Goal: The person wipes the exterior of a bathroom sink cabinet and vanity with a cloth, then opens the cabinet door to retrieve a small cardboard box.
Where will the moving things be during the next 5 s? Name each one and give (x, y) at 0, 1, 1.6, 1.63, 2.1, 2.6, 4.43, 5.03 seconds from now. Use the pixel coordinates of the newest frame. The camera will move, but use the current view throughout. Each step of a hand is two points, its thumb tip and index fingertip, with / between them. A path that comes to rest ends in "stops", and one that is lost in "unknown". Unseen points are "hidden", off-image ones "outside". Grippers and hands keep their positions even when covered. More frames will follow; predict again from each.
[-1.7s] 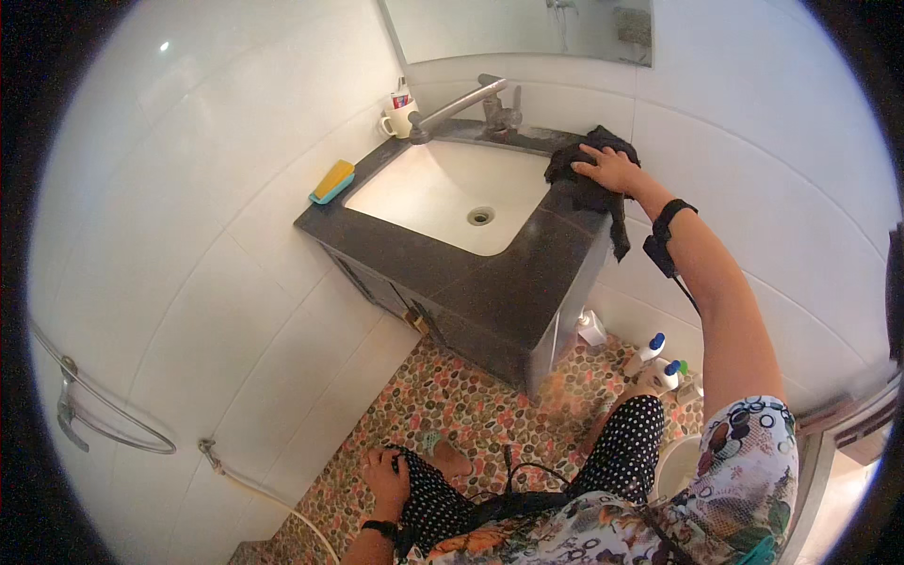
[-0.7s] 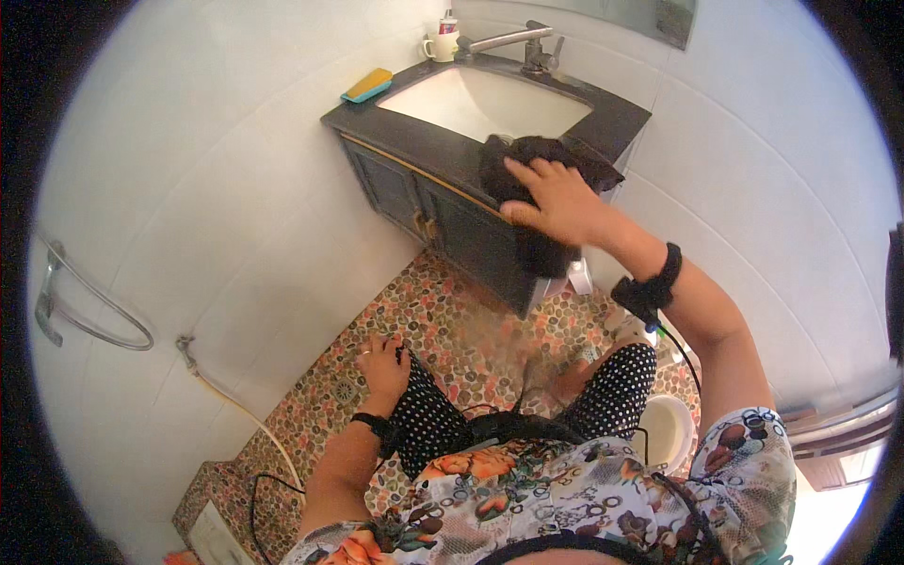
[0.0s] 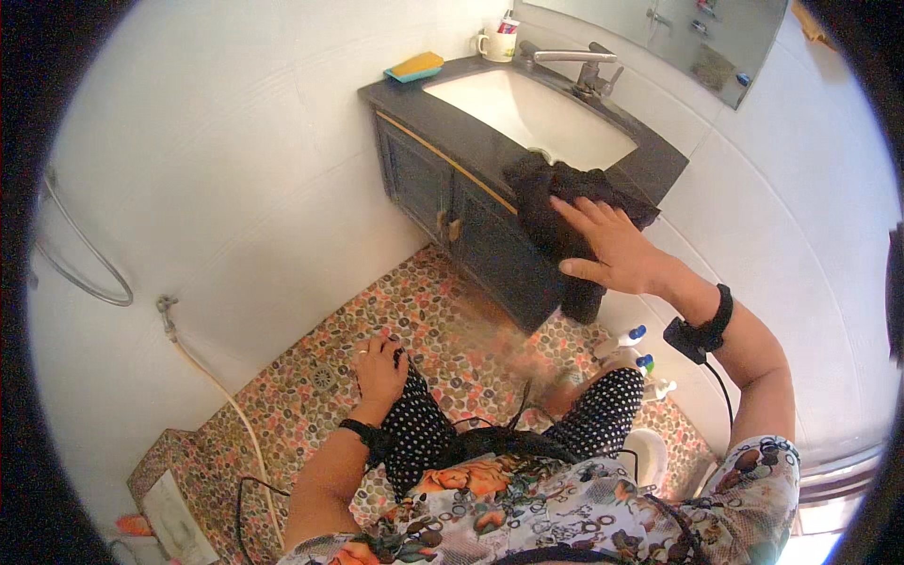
black cleaning cloth: (568, 215) (535, 203) (520, 189) (519, 189) (588, 193) (626, 183) (641, 163) (640, 144)
left hand: (403, 350)/(395, 344) (403, 350)/(395, 342) (406, 346)/(398, 339) (408, 346)/(400, 339) (394, 347)/(388, 341) (491, 428)/(530, 388) (563, 256)/(583, 207) (544, 220)/(558, 184)
right hand: (564, 258)/(560, 193) (563, 232)/(547, 176) (525, 234)/(508, 175) (521, 232)/(503, 172) (604, 190)/(604, 164) (625, 177)/(632, 160) (644, 150)/(658, 137) (635, 131)/(646, 116)

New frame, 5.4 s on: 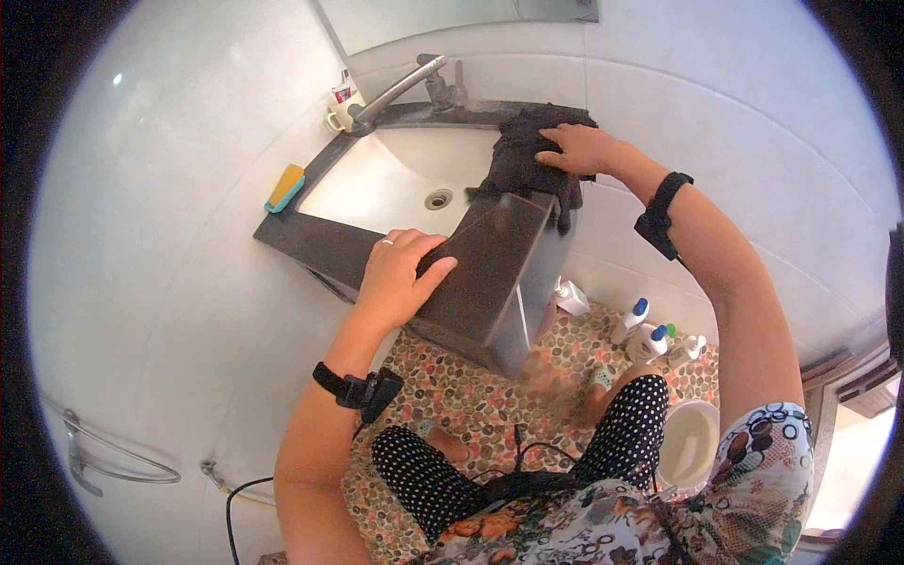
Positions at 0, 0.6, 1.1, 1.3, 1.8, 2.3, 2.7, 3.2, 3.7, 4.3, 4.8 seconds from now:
black cleaning cloth: (534, 155) (568, 162) (579, 154) (561, 154) (580, 154) (578, 151) (553, 156) (540, 140) (539, 157) (603, 193) (530, 377)
left hand: (449, 258)/(440, 236) (527, 335)/(508, 301) (561, 365)/(541, 326) (550, 357)/(528, 320) (515, 292)/(496, 265) (569, 351)/(545, 310) (538, 323)/(518, 293) (550, 321)/(531, 289) (535, 308)/(517, 279) (534, 282)/(510, 257) (585, 338)/(537, 257)
right hand: (537, 155)/(545, 131) (538, 154)/(538, 106) (546, 138)/(541, 97) (545, 141)/(541, 97) (587, 163)/(605, 137) (542, 146)/(556, 101) (546, 129)/(543, 115) (512, 100)/(521, 83) (552, 147)/(520, 110) (609, 199)/(619, 178) (557, 334)/(528, 308)

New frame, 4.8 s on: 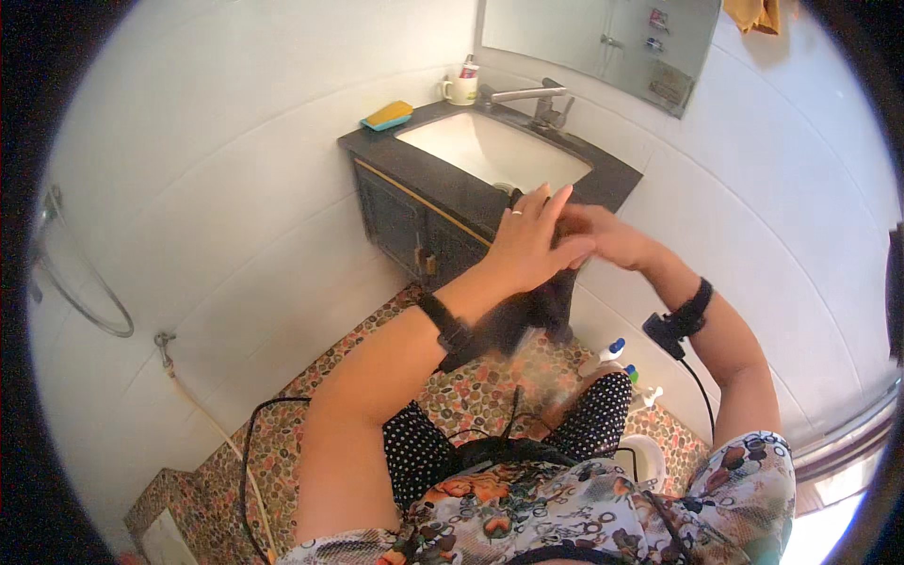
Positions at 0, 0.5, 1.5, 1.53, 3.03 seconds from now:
black cleaning cloth: (537, 275) (445, 204) (385, 172) (390, 174) (398, 185)
left hand: (582, 247)/(564, 186) (446, 183)/(440, 169) (389, 155)/(383, 142) (394, 158)/(388, 145) (404, 163)/(388, 148)
right hand: (563, 244)/(546, 230) (542, 221)/(547, 201) stops

